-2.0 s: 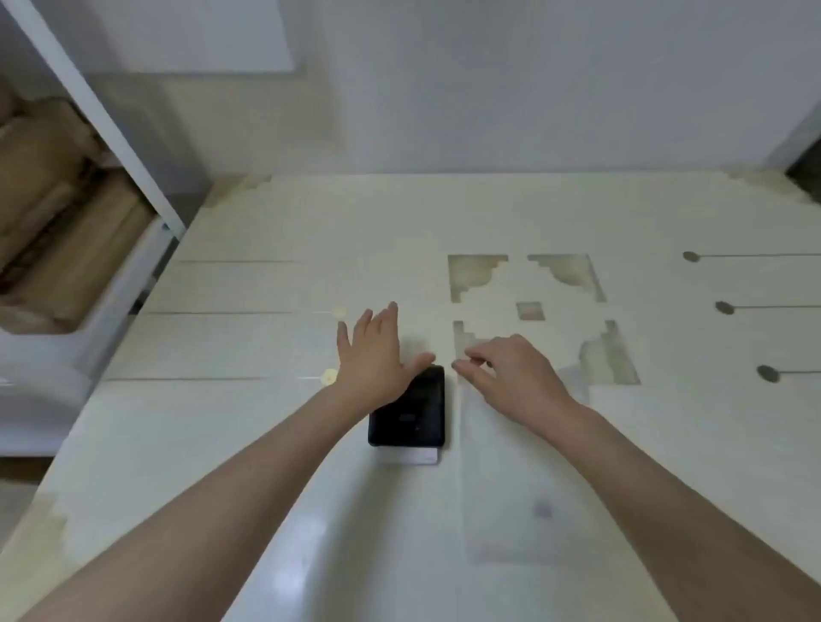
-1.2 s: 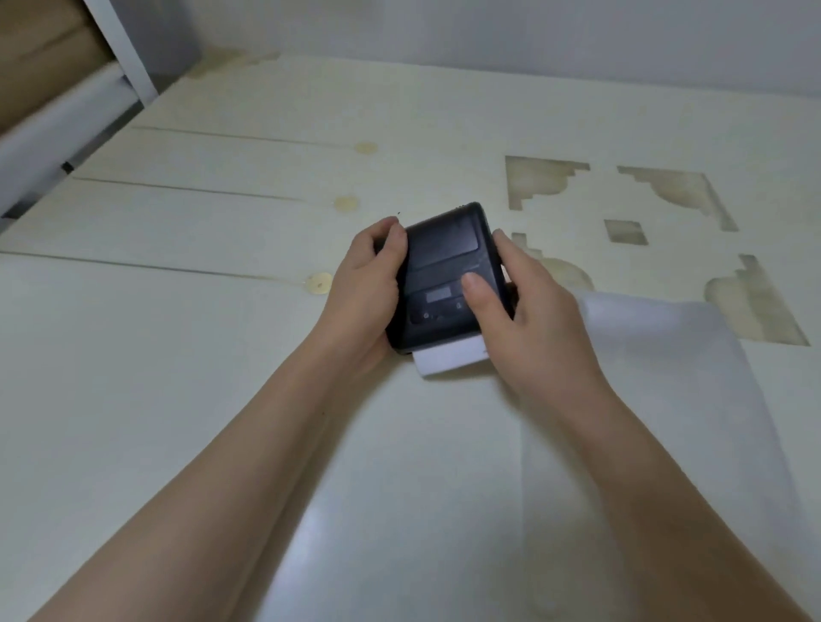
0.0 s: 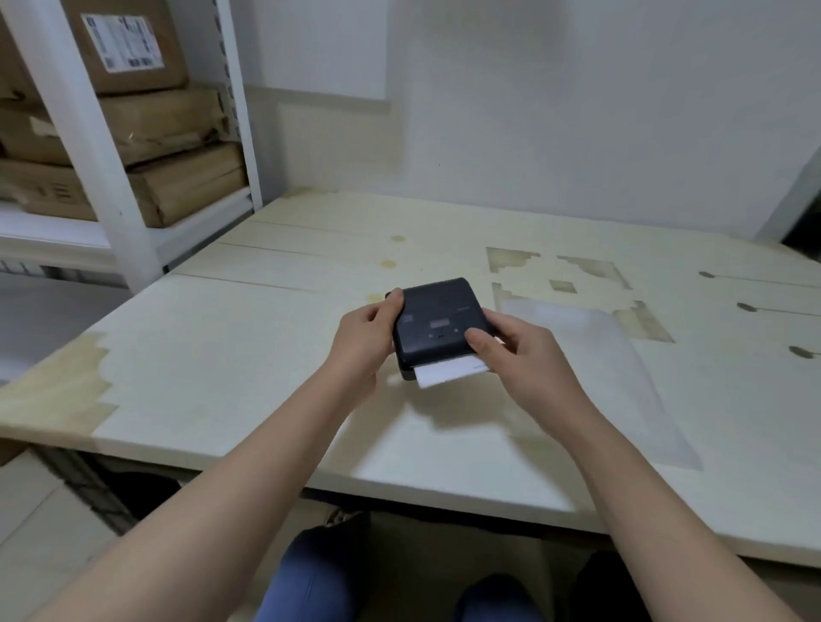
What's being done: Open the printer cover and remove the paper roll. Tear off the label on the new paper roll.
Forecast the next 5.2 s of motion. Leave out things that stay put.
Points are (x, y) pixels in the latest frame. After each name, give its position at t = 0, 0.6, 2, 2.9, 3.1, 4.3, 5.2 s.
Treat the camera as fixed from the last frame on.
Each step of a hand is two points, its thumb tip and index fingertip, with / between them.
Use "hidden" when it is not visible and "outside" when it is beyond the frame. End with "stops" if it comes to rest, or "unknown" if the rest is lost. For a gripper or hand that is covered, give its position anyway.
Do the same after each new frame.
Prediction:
black portable printer: (439, 326) (453, 336) (448, 317) (434, 316) stops
white paper sheet: (450, 372) (463, 381) (453, 361) (724, 418) (725, 415) (733, 412) (733, 412)
translucent plastic bag: (600, 376) (600, 376) (600, 376) (600, 376) (600, 376) (570, 362) (570, 397)
left hand: (400, 289)/(414, 316) (454, 365)/(435, 302) (423, 242)/(404, 264) (672, 464)/(649, 394) (650, 446)/(638, 386) (541, 412)/(551, 406) (543, 299)/(513, 287)
right hand: (473, 330)/(459, 308) (483, 349)/(483, 327) (487, 366)/(486, 339) (787, 437)/(768, 426) (763, 428)/(760, 409) (582, 422)/(575, 416) (601, 304)/(633, 308)

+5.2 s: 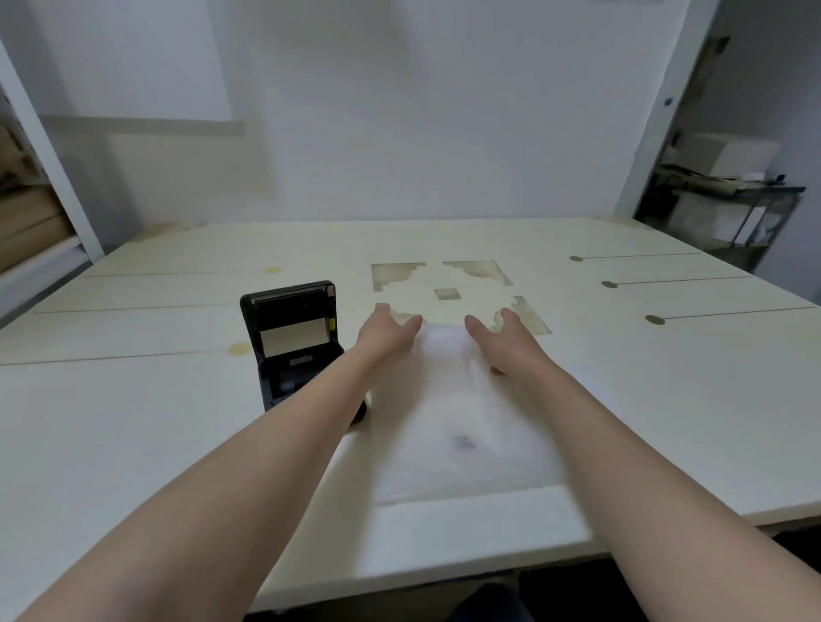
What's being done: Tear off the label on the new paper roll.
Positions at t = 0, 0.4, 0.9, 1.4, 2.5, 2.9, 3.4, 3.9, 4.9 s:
translucent plastic bag: (459, 413) (458, 359) (455, 323) (429, 323) (423, 329) stops
white paper roll: hidden hidden (467, 391) (463, 380) (470, 369) (470, 357) (443, 365) (442, 370) (447, 375)
left hand: (415, 317)/(388, 308) (442, 251)/(444, 238) (436, 293)/(415, 264) (461, 415)/(441, 359) (457, 429)/(423, 341) (469, 358)/(453, 319) (429, 376)/(427, 338) (416, 355)/(425, 351) (434, 386)/(435, 360)
right hand: (468, 314)/(504, 308) (489, 263)/(486, 256) (476, 324)/(506, 310) (471, 348)/(465, 343) (462, 386)/(458, 354) (458, 377)/(479, 319) (443, 387)/(455, 336) (444, 385)/(445, 352) (453, 392)/(454, 362)

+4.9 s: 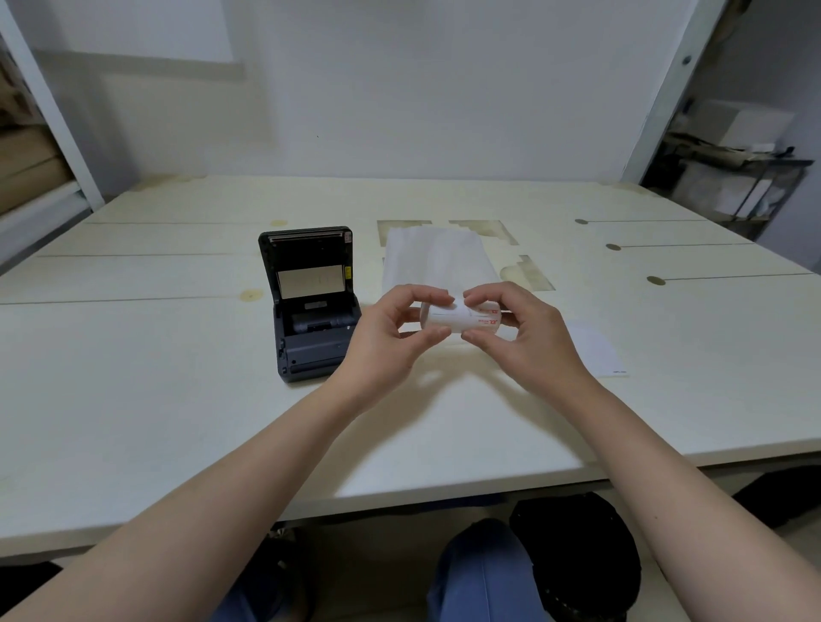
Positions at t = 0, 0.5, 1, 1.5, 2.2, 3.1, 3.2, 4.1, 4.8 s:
white paper roll: (459, 317) (452, 319) (447, 313) (449, 311) (449, 313) (455, 327) (456, 327) (459, 334) (461, 334)
right hand: (465, 333)/(466, 304) (460, 328)/(464, 312) (463, 315)/(463, 302) (471, 303)/(465, 299) (473, 304)/(466, 298) (478, 308)/(469, 311) (479, 307)/(470, 311) (486, 306)/(482, 306) (484, 300)/(477, 305)

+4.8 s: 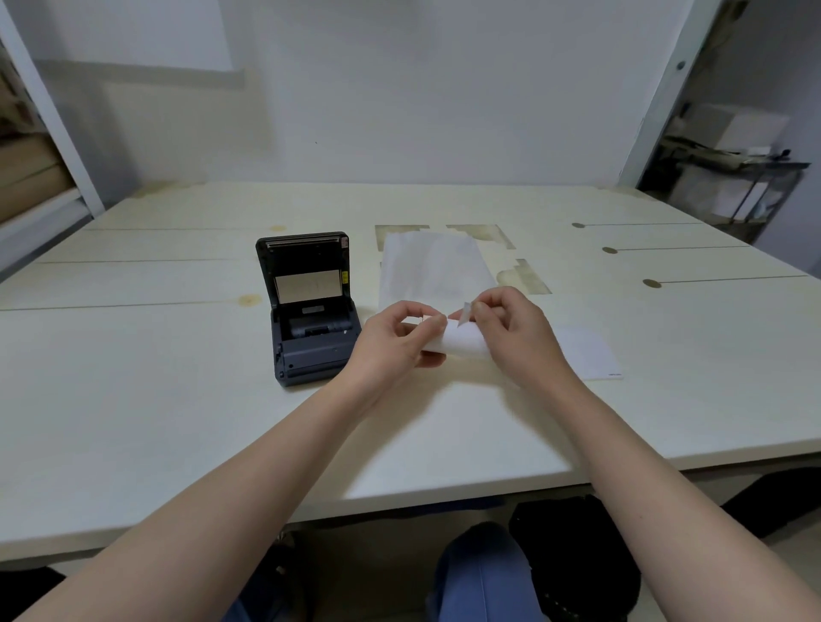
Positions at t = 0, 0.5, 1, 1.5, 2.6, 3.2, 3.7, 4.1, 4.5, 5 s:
white paper roll: (457, 337) (454, 338) (456, 336) (459, 330) (459, 340) (462, 313) (455, 309) (457, 317) (454, 320) (453, 327)
left hand: (445, 317)/(444, 321) (432, 316)/(436, 330) (433, 316)/(437, 328) (441, 308)/(440, 315) (449, 313)/(430, 302) (465, 313)/(443, 285) (449, 318)/(447, 292) (447, 319)/(447, 300) (445, 319)/(444, 297) (445, 328)/(445, 304)
right hand: (479, 304)/(472, 309) (482, 308)/(475, 312) (487, 307)/(478, 313) (494, 302)/(483, 313) (451, 349)/(455, 298) (466, 313)/(472, 286) (487, 302)/(472, 278) (470, 319)/(464, 305) (464, 323)/(467, 317) (464, 328)/(466, 317)

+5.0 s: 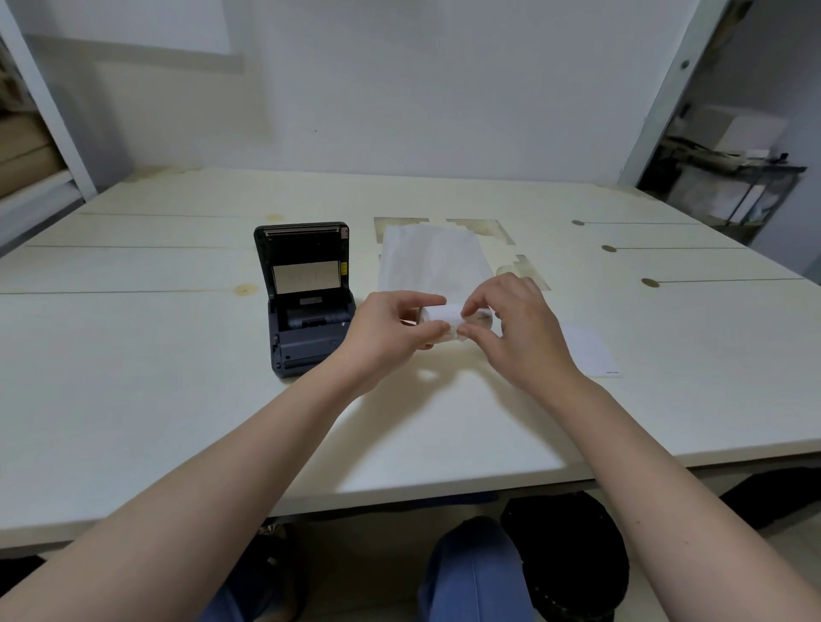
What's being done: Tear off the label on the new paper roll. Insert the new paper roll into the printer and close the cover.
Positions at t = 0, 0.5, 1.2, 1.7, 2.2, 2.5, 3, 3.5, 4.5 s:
white paper roll: (453, 322) (451, 319) (448, 326) (449, 327) (448, 334) (450, 332) (444, 326) (430, 304) (397, 302)
left hand: (445, 322)/(446, 298) (443, 318)/(441, 297) (442, 328)/(442, 306) (440, 327)/(438, 307) (443, 333)/(444, 313) (443, 331)/(444, 315) (440, 324)/(438, 318) (417, 304)/(419, 294) (383, 295)/(383, 275)
right hand: (464, 323)/(467, 312) (465, 316)/(462, 311) (458, 322)/(447, 316) (460, 325)/(450, 317) (465, 325)/(458, 329) (469, 320)/(462, 327) (480, 308)/(469, 313) (494, 311)/(481, 323) (405, 313)/(398, 284)

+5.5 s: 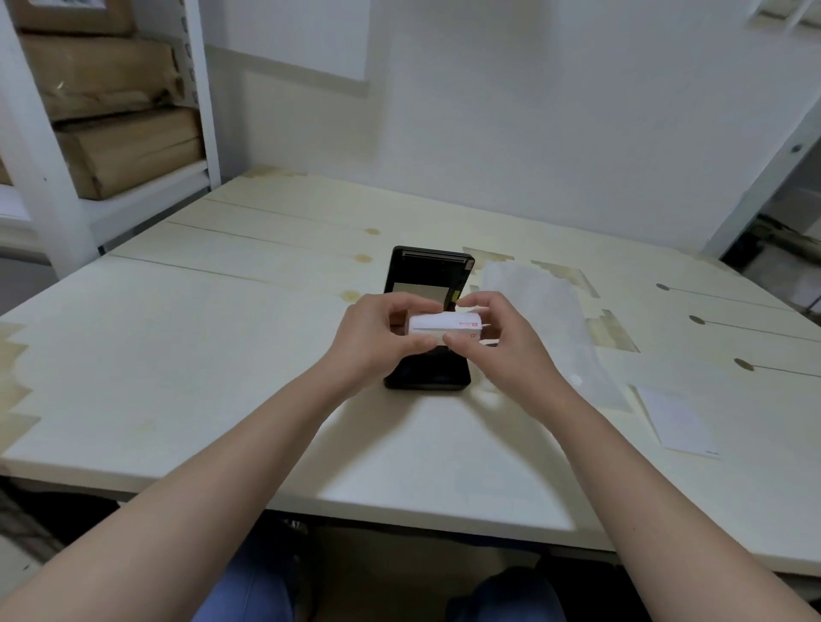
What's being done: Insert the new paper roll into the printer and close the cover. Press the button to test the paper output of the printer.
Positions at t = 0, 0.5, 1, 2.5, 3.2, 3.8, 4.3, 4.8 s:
black portable printer: (428, 308) (428, 308) (428, 308) (428, 308) (436, 303) (434, 327) (435, 330) (445, 340)
white paper roll: (445, 326) (417, 316) (423, 324) (453, 347) (442, 354) (442, 354) (442, 354) (439, 398)
left hand: (432, 341)/(440, 308) (408, 333)/(425, 305) (434, 348)/(430, 315) (442, 348)/(434, 335) (432, 364)/(404, 265) (429, 369)/(418, 313) (419, 338)/(384, 316) (413, 348)/(399, 310)
right hand: (448, 335)/(456, 309) (431, 336)/(432, 312) (440, 330)/(437, 322) (457, 375)/(460, 377) (460, 270)/(449, 272) (455, 349)/(441, 328) (468, 294)/(477, 282) (467, 291)/(463, 305)

